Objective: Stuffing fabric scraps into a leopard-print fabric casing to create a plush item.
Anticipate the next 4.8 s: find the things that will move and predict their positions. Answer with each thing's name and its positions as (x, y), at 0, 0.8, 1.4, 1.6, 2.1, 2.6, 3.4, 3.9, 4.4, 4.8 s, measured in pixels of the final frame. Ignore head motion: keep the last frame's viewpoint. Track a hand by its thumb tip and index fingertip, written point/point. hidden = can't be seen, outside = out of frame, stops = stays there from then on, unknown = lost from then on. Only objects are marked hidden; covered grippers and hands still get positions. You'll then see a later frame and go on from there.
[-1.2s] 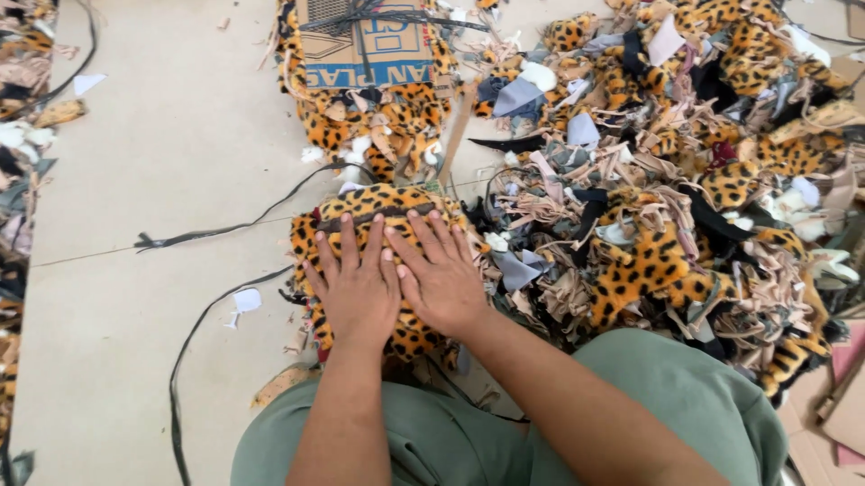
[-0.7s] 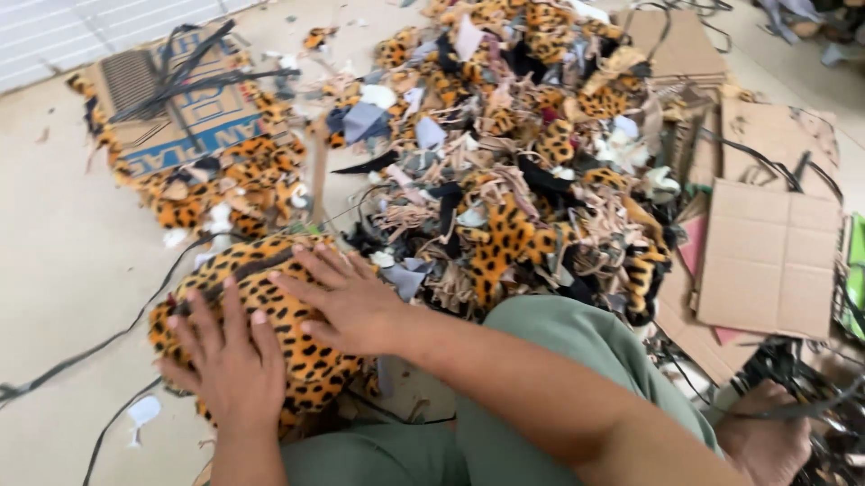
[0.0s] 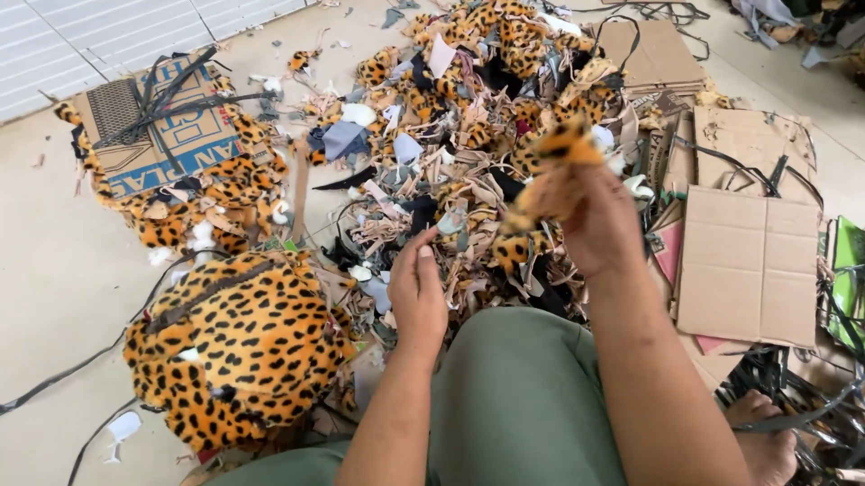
forked leopard-print fabric scrap: (554, 175) (292, 388) (114, 416) (133, 385) (156, 384) (161, 374) (168, 362) stops
small leopard-print fabric scrap: (525, 157) (525, 157) (525, 157) (525, 157) (525, 157) (525, 157) (525, 157) (529, 125) (336, 275) (325, 372)
left hand: (421, 252)/(432, 231) (232, 368)/(288, 336) (78, 396)/(91, 379) (113, 351)/(122, 345) (83, 364)/(88, 328) (209, 337)/(203, 306) (462, 231)/(458, 188) (521, 212)/(523, 192) (325, 315)/(335, 311) (266, 394)/(274, 377)
right hand: (568, 173)/(561, 182) (318, 345)/(301, 332) (165, 431)/(155, 409) (159, 428)/(136, 419) (161, 409)/(172, 390) (217, 345)/(199, 320) (485, 176)/(467, 129) (539, 119)/(546, 115) (341, 296)/(340, 274) (264, 381)/(244, 353)

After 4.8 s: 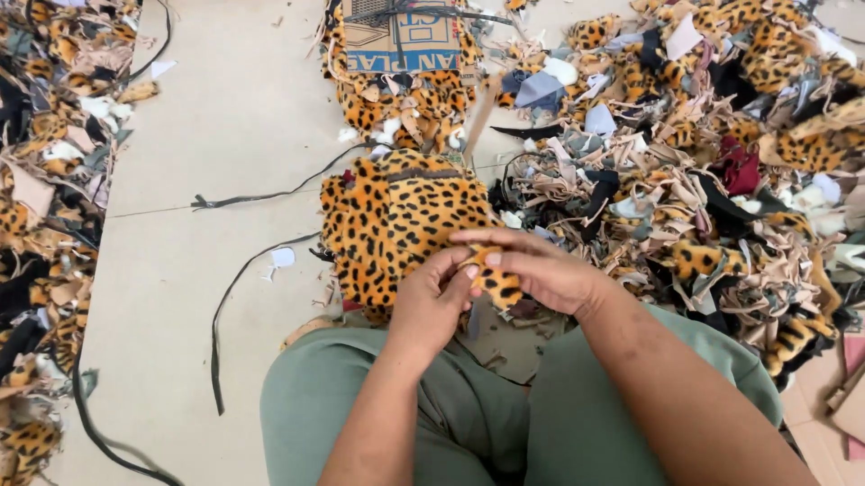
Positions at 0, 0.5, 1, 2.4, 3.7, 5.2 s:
small leopard-print fabric scrap: (495, 277) (465, 226) (431, 203) hidden hidden hidden
long leopard-print fabric scrap: (705, 261) (705, 261) (705, 261) (705, 261) (751, 206) (721, 206)
left hand: (471, 265)/(474, 256) (435, 199)/(450, 186) (395, 167)/(397, 158) (435, 196)/(410, 173) (714, 244)/(713, 230) (777, 228)/(753, 225)
right hand: (486, 252)/(459, 225) (454, 193)/(437, 185) (437, 177)/(443, 175) (436, 218)/(437, 167) (789, 224)/(804, 217) (855, 202)/(798, 187)

